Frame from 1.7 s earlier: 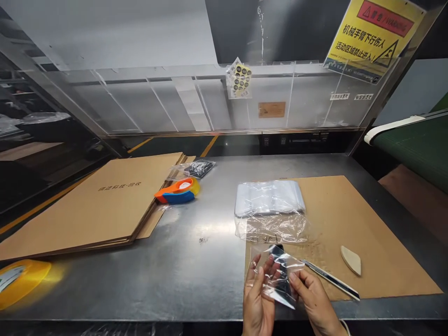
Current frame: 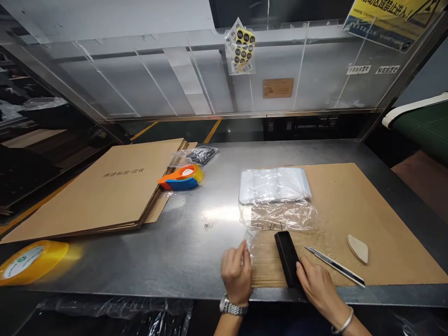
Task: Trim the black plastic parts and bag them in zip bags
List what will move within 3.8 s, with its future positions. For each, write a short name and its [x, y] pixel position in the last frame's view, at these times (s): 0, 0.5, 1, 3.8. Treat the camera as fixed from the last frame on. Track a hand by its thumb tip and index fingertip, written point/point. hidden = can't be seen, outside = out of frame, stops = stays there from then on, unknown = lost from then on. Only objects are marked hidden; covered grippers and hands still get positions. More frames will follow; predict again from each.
clear zip bag: [249, 245] [256, 248] [266, 262] hidden
black plastic housing: [288, 259] [283, 277] [266, 266] hidden
left hand: [245, 249]/[246, 241] [256, 260]/[260, 252] [260, 284]/[267, 271] unknown
right hand: [298, 263]/[298, 274] [292, 274]/[295, 289] [280, 265]/[277, 247] unknown

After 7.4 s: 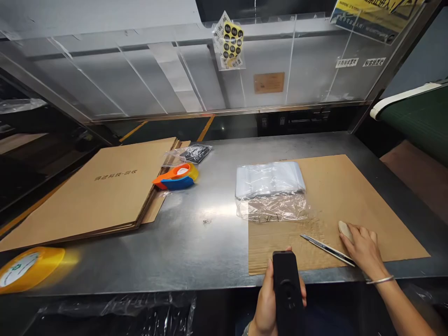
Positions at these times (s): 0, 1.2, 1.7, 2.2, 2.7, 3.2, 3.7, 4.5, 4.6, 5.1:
black plastic housing: [288, 293] [307, 330] outside [306, 331] [311, 331] [302, 327] [297, 322] [286, 293] [285, 292] [286, 287]
beige wedge-shaped polishing pad: [346, 231] [316, 300] [307, 293] [322, 311] [312, 284] [316, 298] [312, 269] [306, 306] [307, 304] [298, 321]
left hand: [269, 258]/[289, 249] [290, 280]/[323, 290] [291, 280]/[322, 289] [291, 282]/[331, 322] [294, 283]/outside [285, 283]/[322, 329] [282, 279]/[313, 332] [270, 261]/[292, 280] [269, 260]/[291, 273] [271, 260]/[289, 262]
right hand: [344, 233]/[344, 224] [331, 316]/[305, 306] [328, 325]/[304, 312] [335, 324]/[305, 306] [325, 306]/[303, 288] [324, 312]/[301, 295] [319, 277]/[304, 257] [320, 324]/[298, 303] [312, 321]/[291, 302] [303, 330]/[286, 318]

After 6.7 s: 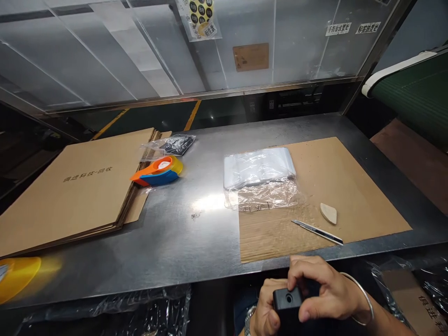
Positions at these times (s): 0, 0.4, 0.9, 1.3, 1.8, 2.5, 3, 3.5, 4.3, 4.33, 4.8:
black plastic housing: [287, 307] [283, 290] [283, 290] [283, 296] [291, 322] [295, 330] [292, 314] [282, 308] [283, 291] [284, 287] [291, 292]
beige wedge-shaped polishing pad: [328, 214] [328, 214] [328, 214] [326, 214] [302, 311] [298, 312] [312, 300] [317, 237] [334, 212] stops
left hand: [277, 314]/[306, 314] [268, 287]/[299, 296] [276, 309]/[291, 267] [281, 322]/[293, 273] [288, 327]/[311, 321] [290, 335]/[311, 328] [289, 325]/[303, 326] outside/[299, 293] [298, 319]/[282, 265] [297, 310]/[281, 261] [269, 259]/[290, 285]
right hand: [303, 328]/[292, 296] [295, 288]/[291, 273] [309, 252]/[299, 240] [326, 215]/[324, 209] [315, 333]/[284, 303] [321, 335]/[286, 308] [316, 326]/[286, 298] [322, 242]/[309, 225] [293, 327]/[282, 267] [290, 322]/[281, 265] [307, 264]/[286, 246]

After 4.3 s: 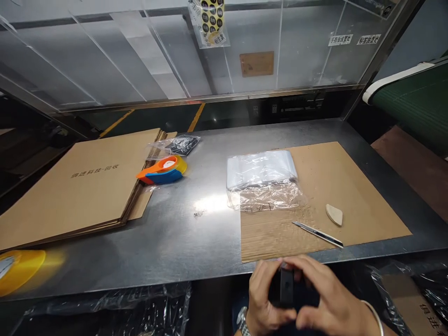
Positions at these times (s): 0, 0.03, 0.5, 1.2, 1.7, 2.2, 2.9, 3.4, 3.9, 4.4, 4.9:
black plastic housing: [283, 287] [285, 284] [292, 289] [270, 269] [259, 265] [243, 257] [239, 259] [235, 263] [233, 266] [221, 273] [214, 284]
metal utility knife: [318, 234] [318, 234] [318, 234] [315, 229] [319, 239] [286, 300] [281, 301] [281, 302] [279, 304] [276, 302] [268, 305]
left hand: [298, 315]/[283, 263] [297, 307]/[281, 260] [270, 257]/[290, 283] [260, 249]/[284, 250] [246, 248]/[268, 243] [225, 253]/[245, 237] [219, 260]/[240, 238] [214, 269]/[235, 242] [213, 275]/[233, 245] [197, 291]/[221, 251] [189, 314]/[212, 259]
right hand: [293, 321]/[283, 264] [291, 317]/[282, 262] [307, 261]/[287, 245] [313, 229]/[313, 226] [313, 236]/[308, 231] [278, 295]/[277, 312] [275, 296]/[289, 322] [274, 300]/[289, 324] [271, 302]/[286, 327] [283, 302]/[271, 290] [269, 319]/[264, 288]

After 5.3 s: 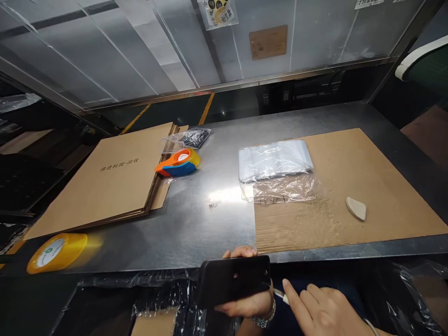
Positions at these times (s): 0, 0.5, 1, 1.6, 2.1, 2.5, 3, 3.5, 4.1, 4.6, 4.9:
black plastic housing: [234, 279] [236, 266] [247, 257] [250, 261] [253, 262] [254, 260] [259, 255] [259, 256] [263, 254] [268, 251] [285, 257]
metal utility knife: [291, 301] [298, 290] [307, 276] [309, 277] [310, 276] [311, 274] [310, 274] [308, 273] [315, 272] [311, 285] [307, 274]
left hand: [212, 314]/[230, 254] [213, 291]/[232, 248] [227, 259]/[246, 236] [229, 261]/[250, 237] [231, 265]/[252, 239] [234, 258]/[255, 237] [241, 246]/[263, 233] [240, 254]/[261, 234] [245, 245]/[266, 231] [252, 239]/[274, 233] [272, 237]/[292, 240]
right hand: [300, 307]/[285, 284] [312, 290]/[291, 270] [304, 280]/[294, 263] [306, 280]/[297, 263] [307, 277]/[298, 262] [309, 278]/[299, 261] [304, 276]/[315, 285] [303, 272]/[313, 283] [302, 279]/[301, 282] [303, 277]/[298, 282] [296, 276]/[303, 284]

